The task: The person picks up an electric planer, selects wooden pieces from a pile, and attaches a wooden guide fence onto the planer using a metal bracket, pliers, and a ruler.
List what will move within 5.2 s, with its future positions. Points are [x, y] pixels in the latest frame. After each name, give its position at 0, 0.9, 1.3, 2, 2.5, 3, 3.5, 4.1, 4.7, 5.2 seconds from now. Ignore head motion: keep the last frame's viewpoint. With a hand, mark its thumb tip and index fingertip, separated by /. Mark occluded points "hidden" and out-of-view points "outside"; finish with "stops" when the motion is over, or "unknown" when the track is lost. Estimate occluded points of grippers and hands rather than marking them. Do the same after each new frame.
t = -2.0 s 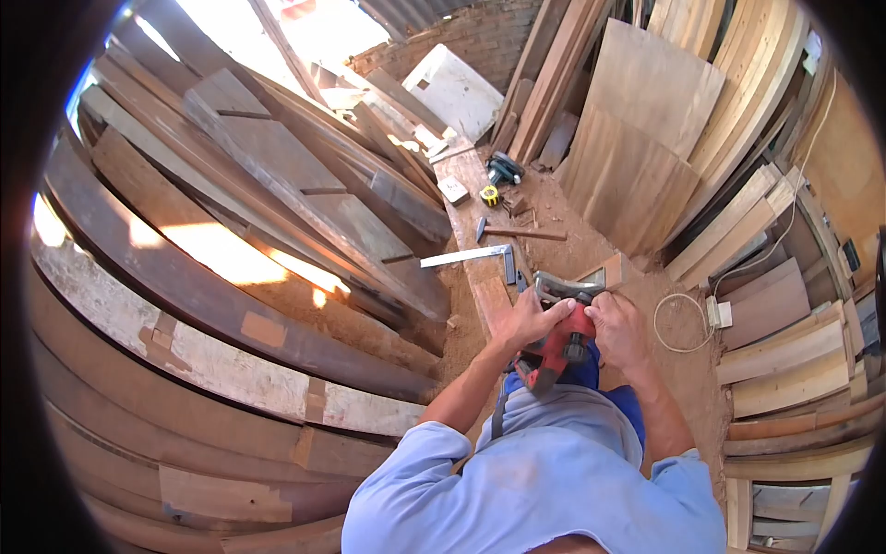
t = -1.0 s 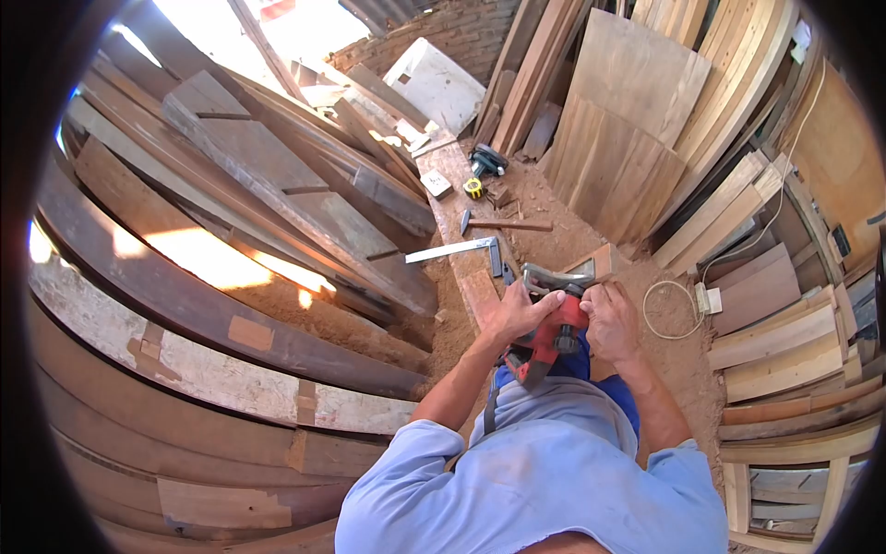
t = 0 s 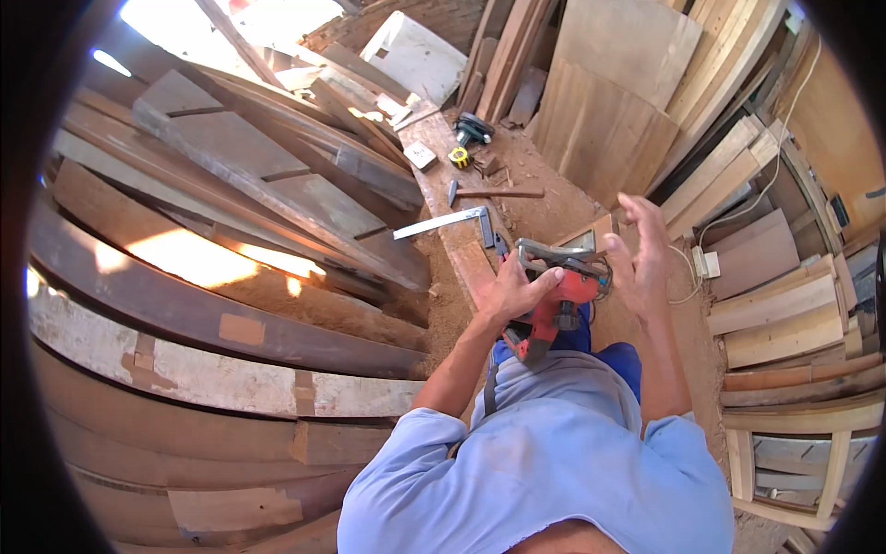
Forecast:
red electric planer with wooden guide fence: [558, 295] [538, 289] [533, 283] [530, 284] [549, 308] [566, 315] [569, 309] [558, 309] [551, 297] [530, 249]
metal try square with black handle: [451, 219] [452, 218] [452, 219] [424, 215] [521, 171] [576, 213] [563, 190] [578, 216] [592, 241] [570, 186]
left hand: [562, 276]/[550, 262] [494, 236]/[475, 229] [490, 225]/[469, 223] [436, 217]/[434, 218] [542, 251]/[530, 242] [548, 276]/[541, 266] [533, 301]/[535, 260] [522, 272]/[516, 265] [529, 267]/[527, 256] [483, 231]/[489, 217]
right hand: [610, 225]/[617, 216] [590, 246]/[595, 247] [583, 243]/[590, 246] [573, 236]/[579, 238] [608, 227]/[590, 217] [574, 220]/[582, 248] [570, 196]/[557, 202] [641, 264]/[629, 277] [581, 289]/[576, 305] [571, 240]/[572, 251]

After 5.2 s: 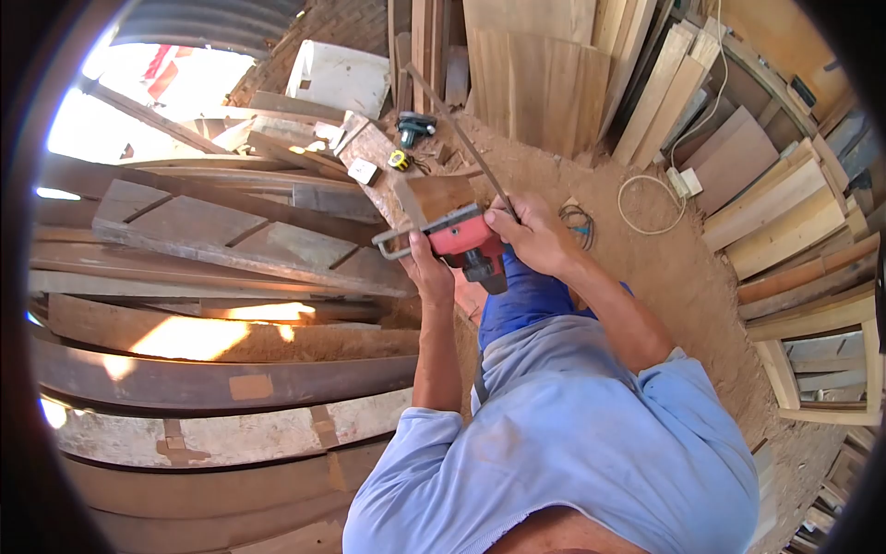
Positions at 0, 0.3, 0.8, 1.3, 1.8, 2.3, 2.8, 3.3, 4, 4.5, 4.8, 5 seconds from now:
red electric planer with wooden guide fence: [460, 235] [501, 274] [494, 284] [498, 278] [501, 278] [506, 279] [509, 278] [507, 280] [492, 280] [493, 281] stops
metal try square with black handle: [479, 159] [533, 269] [509, 250] [553, 212] [568, 240] [563, 245] [566, 247] [564, 249] [564, 245] stops
left hand: [412, 233]/[417, 217] [465, 287]/[463, 250] [477, 315]/[463, 256] [478, 314]/[468, 259] [474, 317]/[471, 265] [475, 311]/[477, 263] [477, 312]/[480, 265] [479, 309]/[480, 265] [460, 292]/[465, 268] [460, 301]/[464, 271] [466, 307]/[470, 267] [471, 308]/[472, 266]
right hand: [491, 215]/[499, 224] [532, 289]/[539, 296] [526, 306]/[531, 314] [580, 254]/[563, 246] [594, 236]/[607, 248] [583, 240]/[599, 251] [586, 242]/[598, 254] [586, 246]/[599, 258] [589, 241]/[604, 253] stops

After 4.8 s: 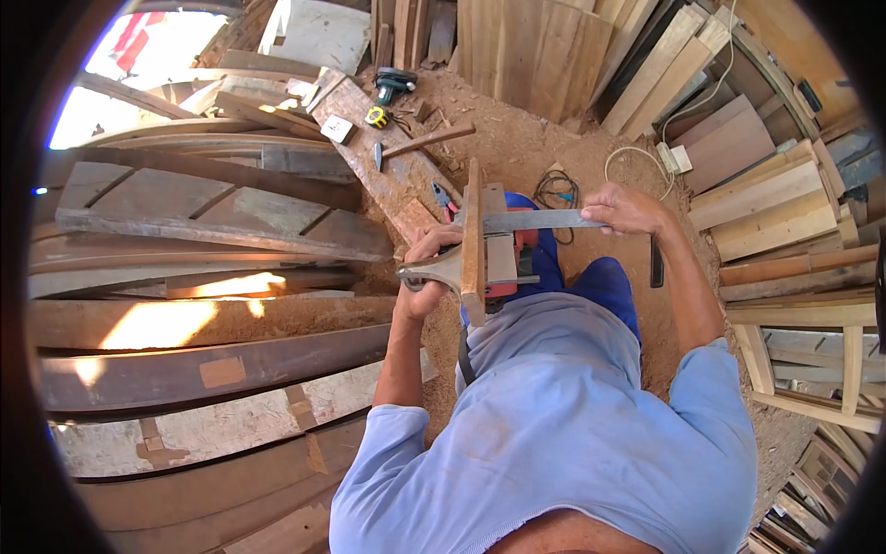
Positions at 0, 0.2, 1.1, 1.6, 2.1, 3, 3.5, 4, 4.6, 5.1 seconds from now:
red electric planer with wooden guide fence: [493, 258] [495, 257] [505, 244] [515, 247] [539, 251] [546, 240] [541, 241] [550, 234] [532, 230] [478, 177]
metal try square with black handle: [556, 219] [557, 219] [583, 260] [537, 274] [554, 251] [572, 222] [567, 225] [631, 242] [591, 187] [519, 119]
left hand: [457, 287]/[461, 240] [462, 288]/[463, 239] [476, 259]/[473, 220] [498, 244]/[498, 217] [529, 243]/[524, 220] [548, 244]/[528, 211] [547, 251]/[524, 218] [551, 252]/[531, 214] [522, 234]/[513, 196] [441, 156]/[453, 159]
right hand: [584, 214]/[602, 227] [586, 214]/[604, 228] [556, 269]/[563, 269] [541, 278]/[548, 259] [557, 269]/[569, 247] [572, 246]/[577, 235] [566, 253]/[575, 243] [616, 261]/[612, 259] [574, 231]/[565, 246] [513, 156]/[517, 177]

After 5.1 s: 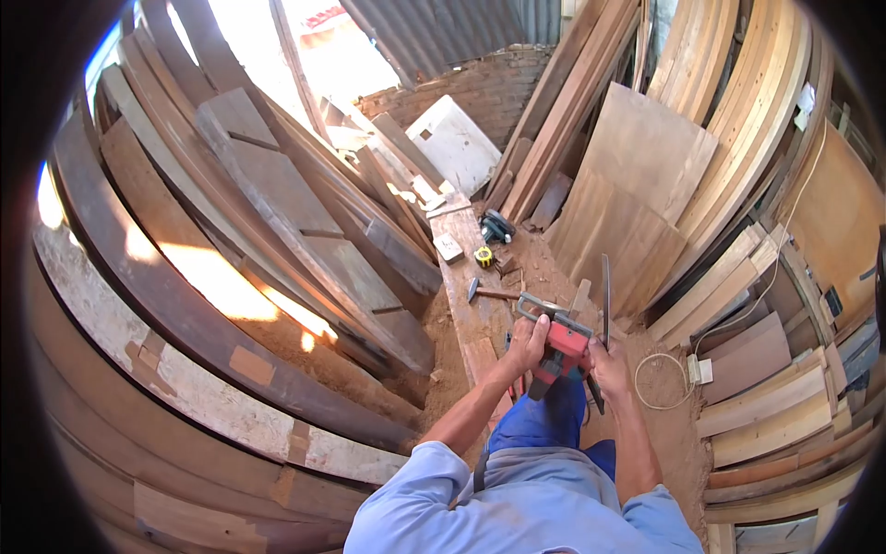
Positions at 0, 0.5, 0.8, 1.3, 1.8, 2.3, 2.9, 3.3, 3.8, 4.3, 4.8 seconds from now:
red electric planer with wooden guide fence: [562, 342] [590, 294] [596, 353] [550, 416] [565, 411] [574, 407] [574, 402] [575, 395] [584, 403] stops
metal try square with black handle: [605, 312] [629, 242] [638, 295] [577, 371] [622, 370] [570, 383] [560, 373] [582, 355] [630, 366] [634, 366] [649, 397]
left hand: [545, 317]/[549, 323] [559, 276]/[569, 285] [566, 329]/[579, 317] [516, 401]/[523, 376] [538, 397]/[549, 372] [557, 393]/[551, 370] [565, 380]/[568, 365] [566, 376]/[570, 361] [570, 389]/[572, 370] stops
right hand: [591, 336]/[588, 351] [622, 281]/[621, 302] [631, 338]/[627, 355] [587, 409]/[587, 418] [609, 398]/[602, 408] [592, 405]/[602, 391] [599, 389]/[603, 377] [601, 386]/[612, 371] [621, 400]/[623, 399] [616, 402]/[618, 406] [638, 398]/[640, 391]

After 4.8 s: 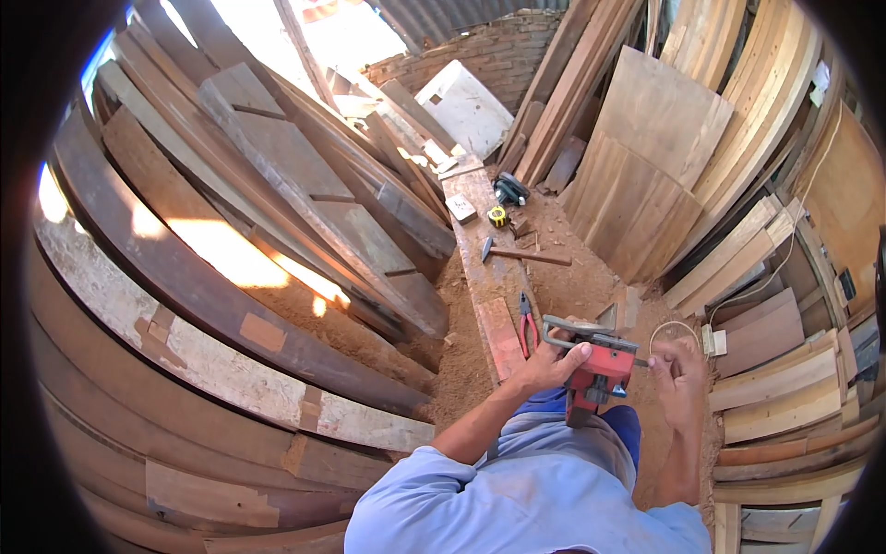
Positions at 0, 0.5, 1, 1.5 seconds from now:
metal try square with black handle: [667, 357] [590, 362] [590, 350] [583, 346]
right hand: [655, 357]/[658, 350] [622, 362]/[617, 346] stops

